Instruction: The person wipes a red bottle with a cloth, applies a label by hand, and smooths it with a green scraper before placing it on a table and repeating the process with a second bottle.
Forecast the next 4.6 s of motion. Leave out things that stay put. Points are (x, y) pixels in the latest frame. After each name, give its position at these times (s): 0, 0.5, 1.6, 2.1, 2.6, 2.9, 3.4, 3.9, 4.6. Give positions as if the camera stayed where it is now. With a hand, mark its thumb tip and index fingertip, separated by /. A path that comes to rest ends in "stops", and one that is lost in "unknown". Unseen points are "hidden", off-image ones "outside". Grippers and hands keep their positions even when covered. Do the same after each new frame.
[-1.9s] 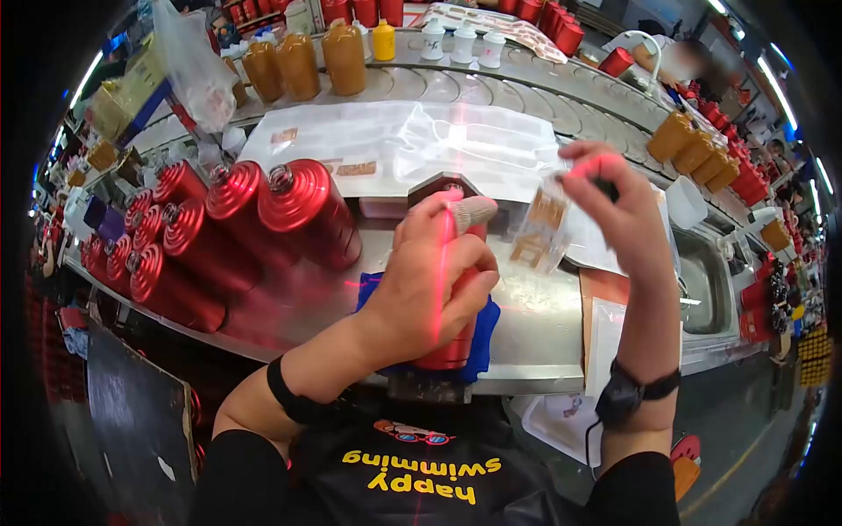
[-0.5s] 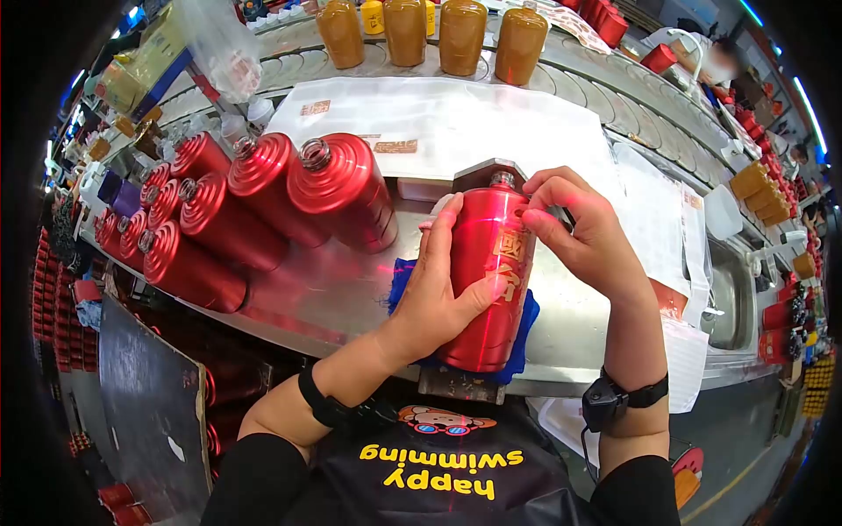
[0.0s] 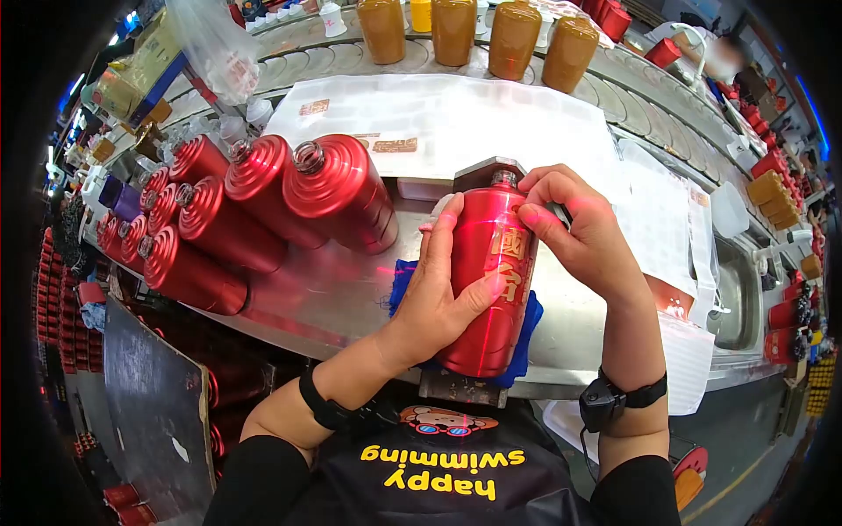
green scraper: (558, 214) (557, 212) (553, 211) (555, 211) (552, 243) (547, 259) (548, 273) (548, 270) (584, 254)
left hand: (502, 280)/(456, 203) (495, 277)/(456, 206) (500, 281)/(457, 202) (505, 285)/(458, 202) (473, 250)/(465, 203) unknown
right hand: (524, 210)/(533, 211) (523, 208)/(529, 208) (516, 207)/(523, 204) (519, 206)/(528, 208) (534, 244)/(545, 206) (513, 266)/(543, 206) (525, 283)/(545, 216) (527, 281)/(543, 216) (556, 263)/(579, 217)

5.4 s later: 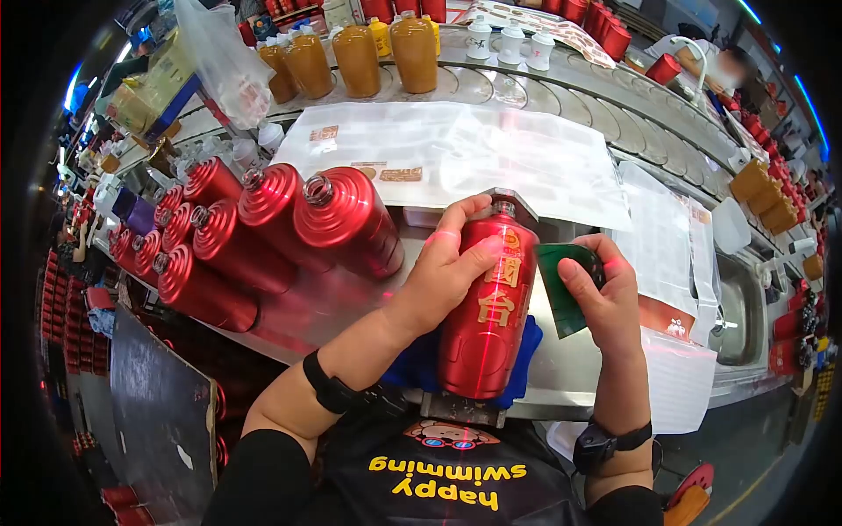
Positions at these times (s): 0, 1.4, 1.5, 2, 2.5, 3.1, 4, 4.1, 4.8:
green scraper: (567, 285) (546, 212) (519, 257) (563, 357) (531, 376) (545, 288) (554, 306) (572, 303) (553, 262)
left hand: (496, 242)/(488, 207) (475, 326)/(468, 259) (467, 334)/(458, 265) (516, 347)/(532, 278) (472, 394)/(442, 305) (472, 397)/(444, 301) (502, 392)/(523, 302) (495, 417)/(517, 339) (469, 390)/(443, 305)
right hand: (560, 261)/(567, 252) (535, 200)/(541, 187) (508, 230)/(513, 212) (544, 365)/(554, 343) (522, 381)/(522, 362) (541, 291)/(548, 253) (540, 303)/(565, 253) (564, 297)/(577, 264) (544, 250)/(551, 230)

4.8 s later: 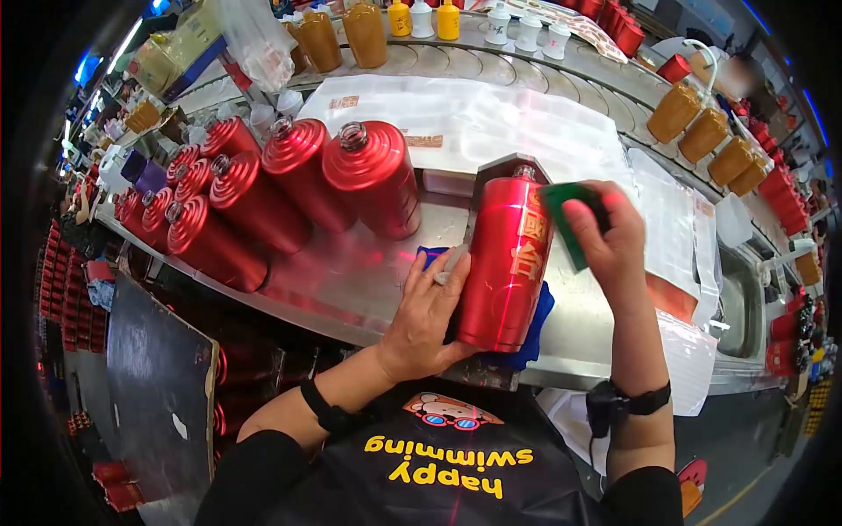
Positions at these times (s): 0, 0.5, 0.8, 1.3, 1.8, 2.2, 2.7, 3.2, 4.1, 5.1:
green scraper: (572, 220) hidden hidden hidden hidden hidden hidden hidden (620, 252) (680, 182)
gold strip label with round emblem: (416, 139) (416, 139) (416, 139) (416, 139) (416, 139) (409, 144) (404, 126) (460, 74) (572, 173) (579, 162)
left hand: (485, 348)/(466, 257) (461, 352)/(467, 259) (453, 350)/(465, 263) (452, 345)/(463, 262) (451, 346)/(463, 264) (451, 341)/(461, 259) (447, 339)/(463, 263) (364, 225)/(372, 186) (564, 156)/(568, 165) (592, 146)/(580, 144)
right hand: (564, 208)/(571, 191) (519, 103)/(484, 104) (427, 99)/(404, 118) (370, 130)/(348, 143) (361, 137)/(358, 142) (419, 102)/(393, 119) (389, 105)/(389, 102) (474, 64)/(482, 61) (576, 246)/(581, 225) (646, 168)/(646, 182)

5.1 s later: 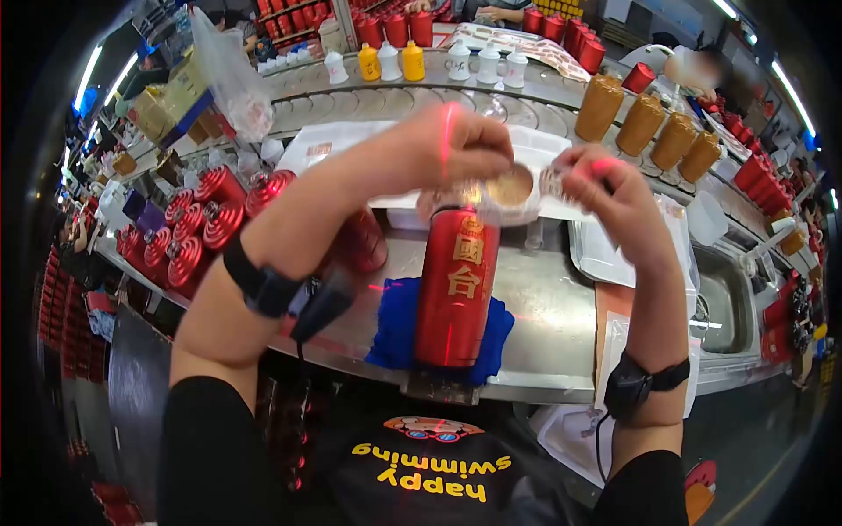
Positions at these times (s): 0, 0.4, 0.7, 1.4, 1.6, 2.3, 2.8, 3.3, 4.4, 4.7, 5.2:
green scraper: (604, 187) hidden hidden hidden (566, 363) (538, 333) (536, 331) (533, 330) (530, 332) (521, 334) (505, 339)
gold strip label with round emblem: (508, 187) (504, 149) (508, 155) (508, 267) (460, 361) (456, 325) stops
left hand: (503, 171)/(498, 170) (449, 98)/(435, 91) (433, 108)/(419, 107) (463, 268)/(459, 273) (414, 349)/(402, 356) (422, 306)/(414, 319) (422, 303)/(413, 316) (421, 302)/(415, 312) (420, 309)/(414, 318) (415, 296)/(413, 289) (435, 342)/(418, 266)
right hand: (565, 181)/(571, 193) (529, 144)/(536, 139) (532, 150)/(536, 141) (593, 267)/(611, 270) (527, 362)/(542, 364) (504, 325)/(514, 336) (505, 322)/(513, 333) (501, 323)/(510, 333) (499, 326)/(510, 338) (508, 319)/(503, 321) (471, 352)/(495, 293)

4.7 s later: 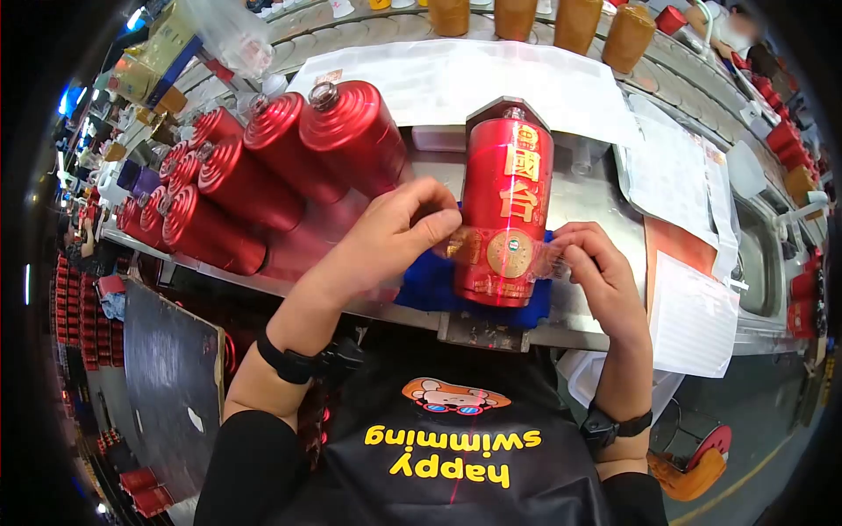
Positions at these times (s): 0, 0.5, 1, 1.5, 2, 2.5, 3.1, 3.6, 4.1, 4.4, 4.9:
gold Chinese character label: (521, 174) (521, 174) (521, 172) (518, 174) (512, 175) (502, 179) (514, 177) (521, 175) (522, 173) (517, 172) (507, 170)
green scraper: (582, 270) (564, 275) (561, 277) (529, 350) (506, 348) (513, 353) (568, 281) (558, 276) (560, 286) (555, 274) (560, 295)
left hand: (457, 222)/(452, 215) (487, 278)/(457, 187) (472, 309)/(455, 197) (481, 309)/(457, 199) (475, 307)/(453, 212) (467, 289)/(478, 279) (453, 278)/(457, 271) (476, 278)/(454, 206) (480, 285)/(454, 202) (490, 315)/(455, 206) (501, 287)/(456, 196)
right hand: (566, 252)/(558, 254) (528, 291)/(549, 221) (521, 291)/(545, 218) (548, 342)/(531, 314) (519, 338)/(509, 305) (527, 343)/(518, 304) (565, 306)/(554, 271) (535, 285)/(567, 232) (519, 287)/(546, 224) (535, 283)/(554, 225) (521, 293)/(552, 229)

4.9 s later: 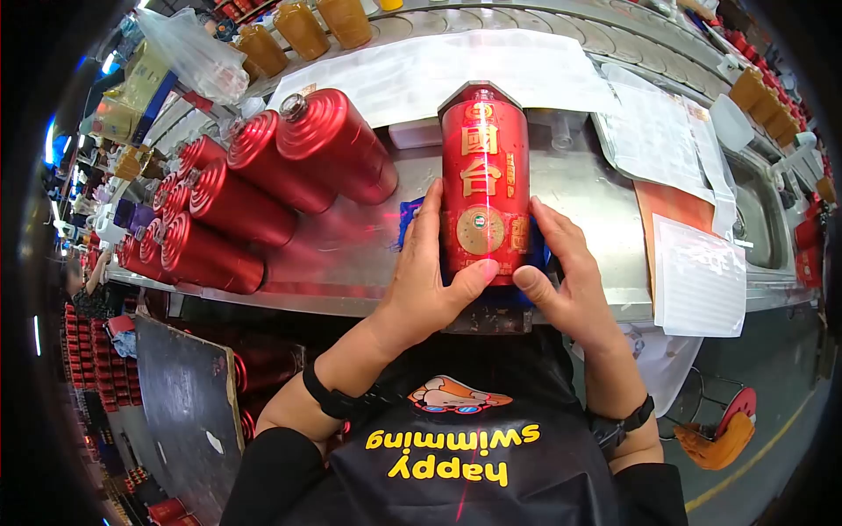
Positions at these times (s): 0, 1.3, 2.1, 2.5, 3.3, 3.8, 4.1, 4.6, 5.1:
gold Chinese character label: (478, 149) (454, 151) hidden hidden hidden hidden hidden (435, 151) (445, 153)
green scraper: (553, 267) (553, 243) (559, 265) (544, 254) (537, 197) (538, 225) (533, 223) (547, 226) (552, 209)
gold strip label with round emblem: (480, 230) (481, 231) (476, 232) (485, 234) (469, 232) (477, 230) (474, 228) (478, 229) (500, 230)
left hand: (490, 266)/(435, 184) (502, 232)/(436, 154) (488, 294)/(435, 183) (471, 218)/(483, 177) (436, 219)/(434, 171) (453, 208)/(440, 167) (447, 203)/(438, 169) (477, 295)/(430, 182) (482, 220)/(432, 161)
right hand: (511, 270)/(534, 202) (517, 242)/(537, 192) (565, 239)/(553, 221) (543, 227)/(532, 209) (494, 236)/(506, 228) (496, 224)/(506, 219) (496, 221)/(505, 216) (510, 226)/(521, 226) (526, 226)/(537, 227)

